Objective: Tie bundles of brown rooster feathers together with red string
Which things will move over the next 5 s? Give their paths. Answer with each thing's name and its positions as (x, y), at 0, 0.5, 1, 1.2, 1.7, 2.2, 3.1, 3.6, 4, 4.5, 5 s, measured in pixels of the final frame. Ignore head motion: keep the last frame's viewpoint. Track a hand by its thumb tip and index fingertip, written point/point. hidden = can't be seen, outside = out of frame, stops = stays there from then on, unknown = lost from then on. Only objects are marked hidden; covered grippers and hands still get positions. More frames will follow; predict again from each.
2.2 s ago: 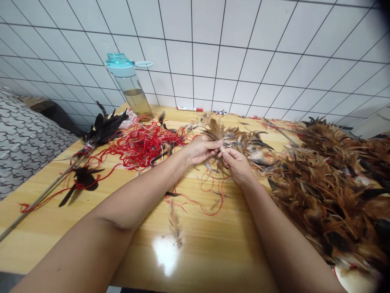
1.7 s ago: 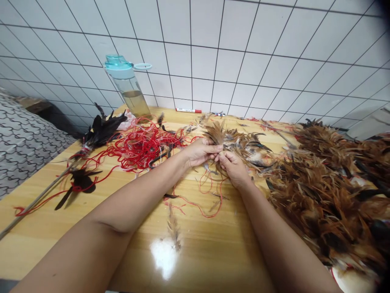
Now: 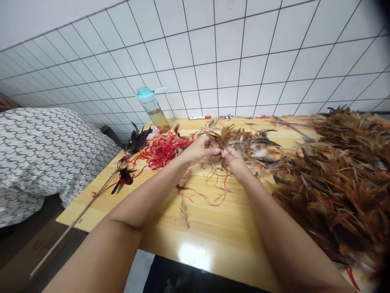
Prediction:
brown rooster feather bundle: (223, 139) (221, 145) (219, 146) (215, 147) (212, 149) (211, 148) (211, 148) (211, 148) (215, 148) (210, 149) (200, 145)
left hand: (221, 152)/(219, 148) (210, 163)/(212, 166) (208, 157)/(210, 159) (209, 159)/(211, 159) (211, 161)/(212, 159) (211, 160)/(210, 159) (211, 161)/(210, 161) (211, 161)/(213, 160) (211, 158)/(212, 159) (213, 159)/(211, 163) (208, 151)/(206, 156)

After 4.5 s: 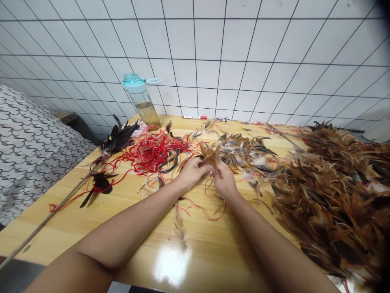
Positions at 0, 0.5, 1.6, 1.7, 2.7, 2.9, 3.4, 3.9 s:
brown rooster feather bundle: (211, 155) (200, 151) (202, 151) (202, 152) (203, 152) (203, 151) (207, 156) (210, 160)
left hand: (215, 167)/(212, 171) (210, 159)/(207, 163) (211, 159)/(205, 165) (212, 160)/(206, 166) (212, 161)/(205, 167) (211, 160)/(205, 165) (215, 168)/(213, 166) (217, 170)/(213, 167)

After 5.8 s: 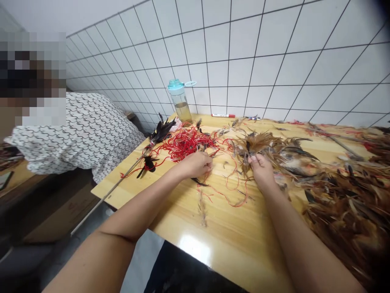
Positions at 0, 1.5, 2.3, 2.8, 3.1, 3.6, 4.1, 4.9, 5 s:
left hand: (208, 167)/(209, 169) (201, 156)/(201, 156) (202, 123)/(202, 122) (202, 128)/(203, 127) (198, 95)/(197, 96) (191, 108)/(193, 102) (191, 141)/(193, 138) (187, 128)/(185, 130) (187, 124)/(185, 127)

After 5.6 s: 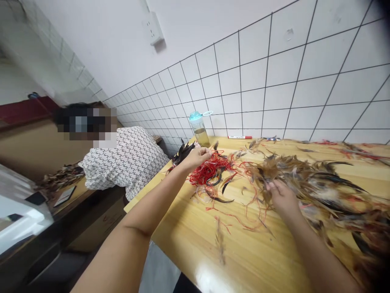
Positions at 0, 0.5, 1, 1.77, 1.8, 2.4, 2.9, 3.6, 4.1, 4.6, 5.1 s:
brown rooster feather bundle: (265, 174) (264, 175) (266, 175) (265, 175) (266, 174) (265, 174) (265, 174) (265, 174) (264, 176) (264, 177) (258, 178)
short piece of red string: hidden (172, 188) (172, 188) (172, 188) (172, 188) (172, 188) (171, 189) (177, 174) (232, 181) (246, 186) (244, 187)
left hand: (213, 154)/(210, 158) (214, 175)/(216, 175) (179, 169)/(180, 168) (179, 146)/(178, 148) (179, 146)/(177, 148) (171, 176)/(171, 176) (172, 184)/(172, 186) (180, 168)/(177, 170) (233, 177)/(230, 180) (247, 183)/(245, 180) (244, 185)/(243, 181)
right hand: (269, 184)/(269, 192) (269, 183)/(270, 192) (270, 184)/(270, 191) (269, 184)/(268, 191) (269, 184)/(268, 191) (268, 185)/(268, 191) (269, 186)/(268, 190) (269, 185)/(267, 190) (264, 183)/(268, 191) (263, 183)/(266, 192) (256, 186)/(261, 195)

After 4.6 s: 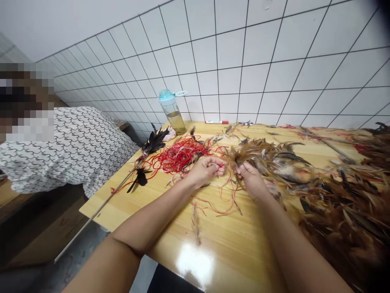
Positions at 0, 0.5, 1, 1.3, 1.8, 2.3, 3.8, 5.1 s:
brown rooster feather bundle: (238, 159) (233, 161) (231, 161) (231, 161) (235, 156) (233, 161) (231, 160) (230, 162)
short piece of red string: (222, 168) (219, 170) (220, 171) (225, 174) (224, 173) (222, 172) (229, 172) (228, 174)
left hand: (223, 166)/(221, 163) (220, 168)/(219, 164) (222, 169)/(224, 167) (228, 174)/(228, 173) (225, 172)/(223, 169) (220, 172)/(220, 169) (224, 173)/(227, 171) (228, 175)/(227, 169)
right hand: (237, 165)/(240, 173) (231, 168)/(235, 176) (230, 169)/(234, 177) (229, 169)/(233, 177) (235, 168)/(242, 173) (232, 171)/(237, 177) (230, 169)/(238, 172) unknown

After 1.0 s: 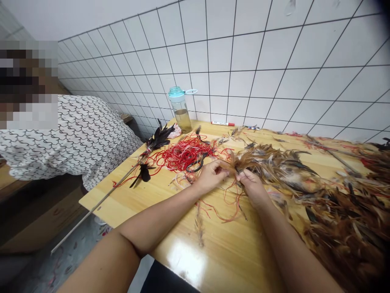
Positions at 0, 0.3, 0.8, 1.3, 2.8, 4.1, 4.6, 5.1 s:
short piece of red string: (226, 174) (232, 177) (231, 176) (229, 175) (236, 175) stops
left hand: (228, 172)/(231, 170) (235, 178)/(234, 176) (232, 175)/(230, 173) (226, 174)/(226, 171) (231, 176)/(234, 174) (236, 178)/(233, 173) (233, 178)/(230, 172) (227, 178)/(230, 175)
right hand: (237, 172)/(240, 181) (236, 173)/(240, 181) (242, 172)/(249, 178) (240, 175)/(244, 181) (238, 173)/(245, 176) unknown

